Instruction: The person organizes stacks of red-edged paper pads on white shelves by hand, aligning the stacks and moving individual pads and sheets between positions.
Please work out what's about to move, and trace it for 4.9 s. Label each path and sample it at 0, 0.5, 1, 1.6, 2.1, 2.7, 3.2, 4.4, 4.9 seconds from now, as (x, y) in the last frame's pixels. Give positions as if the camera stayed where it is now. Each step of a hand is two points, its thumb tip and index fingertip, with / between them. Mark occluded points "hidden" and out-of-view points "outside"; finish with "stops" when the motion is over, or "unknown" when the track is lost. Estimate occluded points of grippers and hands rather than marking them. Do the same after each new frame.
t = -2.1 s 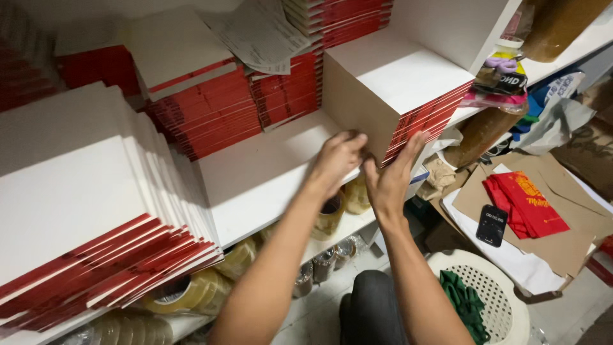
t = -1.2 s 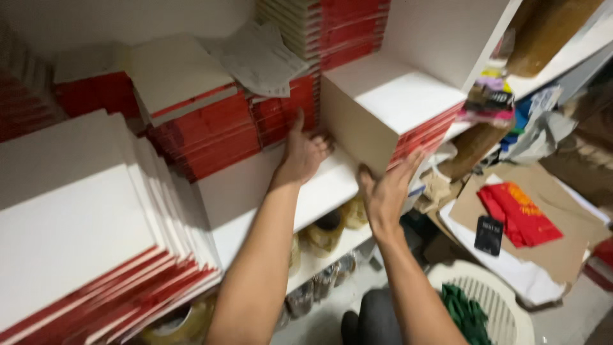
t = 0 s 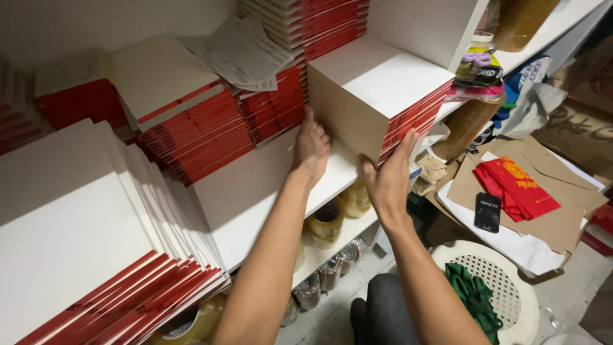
left hand: (308, 106)/(324, 120) (317, 109)/(313, 112) (350, 117)/(323, 104) (344, 106)/(315, 91) (337, 97)/(314, 83) (352, 97)/(324, 83) (371, 126)/(324, 99) (377, 127)/(332, 114) (373, 147)/(333, 132)
right hand: (362, 166)/(417, 136) (361, 165)/(417, 133) (360, 145)/(435, 108) (363, 140)/(421, 110) (364, 131)/(427, 100) (366, 132)/(430, 98) (364, 148)/(419, 117) (360, 162)/(419, 133) (364, 164)/(420, 133)

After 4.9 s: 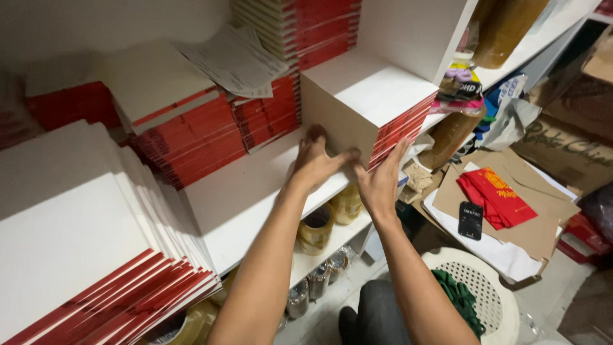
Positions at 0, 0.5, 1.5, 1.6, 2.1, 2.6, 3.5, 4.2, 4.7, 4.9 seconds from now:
left hand: (363, 154)/(325, 139) (363, 158)/(322, 144) (369, 171)/(318, 134) (368, 170)/(319, 136) (366, 168)/(320, 141) (368, 179)/(323, 144) (344, 166)/(324, 146) outside outside outside
right hand: (354, 170)/(407, 142) (349, 172)/(400, 147) (353, 175)/(392, 156) (355, 180)/(391, 159) (355, 198)/(379, 168) (364, 189)/(397, 157) (360, 171)/(396, 128) (348, 301)/(351, 275) (172, 291)/(164, 239) (158, 290)/(143, 253)

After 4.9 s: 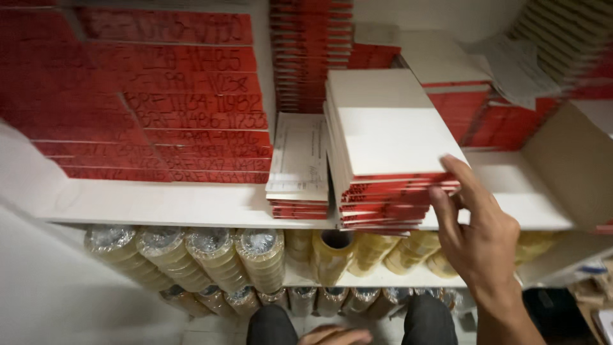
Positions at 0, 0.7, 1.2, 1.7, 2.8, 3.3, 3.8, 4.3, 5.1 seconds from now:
neat stack of red-edged paper pads: (579, 158) (579, 158) (579, 158) (579, 158) (579, 158) (579, 158) (579, 158) (609, 161) outside
loose printed paper sheets: (512, 67) (512, 67) (512, 67) (522, 70) (503, 40) (555, 83) stops
left hand: outside/(375, 342) (395, 333)/(402, 321) (514, 270)/(520, 258) (529, 115)/(511, 82) (493, 66)/(495, 40) (474, 102)/(443, 74) (603, 194)/(565, 168) outside/(576, 165) outside/(570, 178)
right hand: (437, 197)/(448, 166) (475, 238)/(494, 200) (580, 291)/(584, 262) outside/(460, 332) outside outside/(460, 344) (536, 318)/(530, 313) outside outside

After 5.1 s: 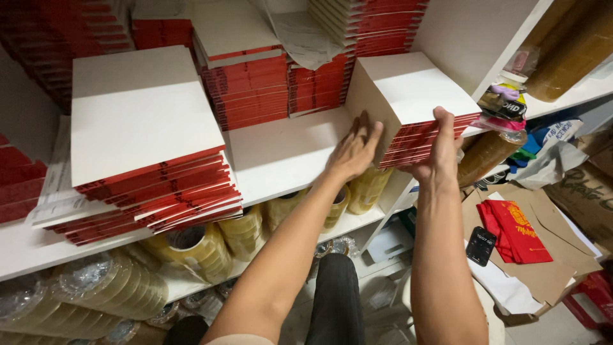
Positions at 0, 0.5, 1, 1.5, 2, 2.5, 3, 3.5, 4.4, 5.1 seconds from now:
neat stack of red-edged paper pads: (410, 105) (406, 111) (409, 112) (403, 118) (360, 140) (307, 149) (309, 146) (308, 150) stops
left hand: (382, 131)/(366, 123) (366, 122)/(358, 123) (361, 113)/(356, 113) (355, 119)/(352, 118) (313, 154)/(305, 147) (238, 180)/(238, 171) (285, 230)/(244, 207) (304, 227)/(255, 216) (280, 211)/(266, 209) (285, 214)/(264, 207)
right hand: (433, 111)/(451, 136) (449, 133)/(454, 160) (465, 102)/(417, 104) (431, 109)/(400, 109) (387, 139)/(369, 138) (343, 160)/(333, 160) (372, 165)/(350, 168) (372, 153)/(356, 167) (365, 172)/(345, 179) (352, 195)/(342, 188)

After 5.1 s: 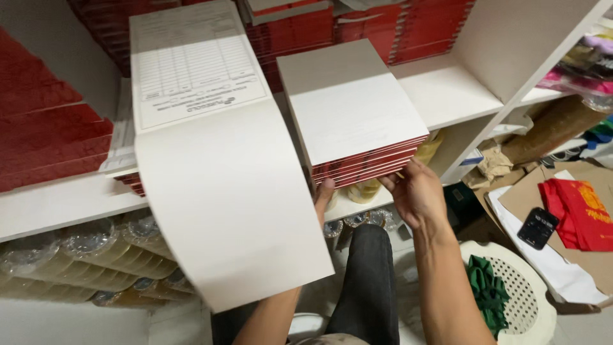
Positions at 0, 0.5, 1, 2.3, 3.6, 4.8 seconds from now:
neat stack of red-edged paper pads: (351, 111) (357, 118) (359, 118) (340, 117) (334, 96) (335, 97)
left hand: (332, 174)/(309, 168) (338, 193)/(317, 184) (343, 195)/(309, 176) (364, 207)/(340, 199) (339, 180)/(316, 179) (337, 187)/(303, 178)
right hand: (402, 160)/(391, 152) (431, 165)/(401, 159) (423, 155)/(390, 157) (389, 119)/(388, 129) (374, 104)/(371, 110) (397, 104)/(379, 122)

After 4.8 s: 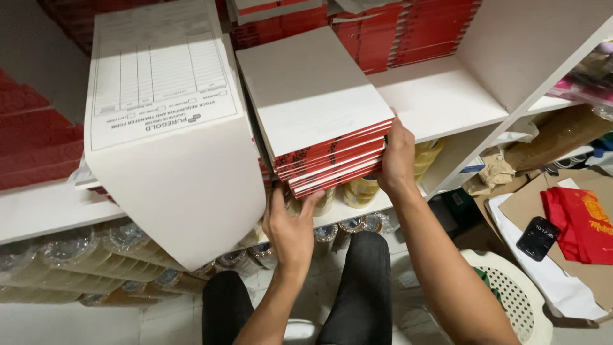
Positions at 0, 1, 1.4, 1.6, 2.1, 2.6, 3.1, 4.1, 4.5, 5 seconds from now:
neat stack of red-edged paper pads: (317, 107) (308, 100) (309, 99) (308, 98) (307, 98) (307, 103) (306, 89) stops
loose printed paper sheets: (362, 6) (362, 6) (362, 6) (362, 6) (362, 6) (362, 6) outside outside outside outside
left hand: (324, 198)/(288, 187) (305, 195)/(283, 189) (300, 191)/(282, 188) (298, 191)/(282, 187) (313, 205)/(274, 190) (424, 203)/(434, 192) (375, 149)/(349, 96) (357, 146)/(347, 94) (359, 148)/(348, 94) (355, 145)/(347, 95)
right hand: (390, 112)/(370, 130) (390, 115)/(367, 129) (385, 118)/(370, 129) (384, 116)/(368, 125) (387, 121)/(369, 121) (370, 127)/(363, 126) (363, 32)/outside outside outside outside

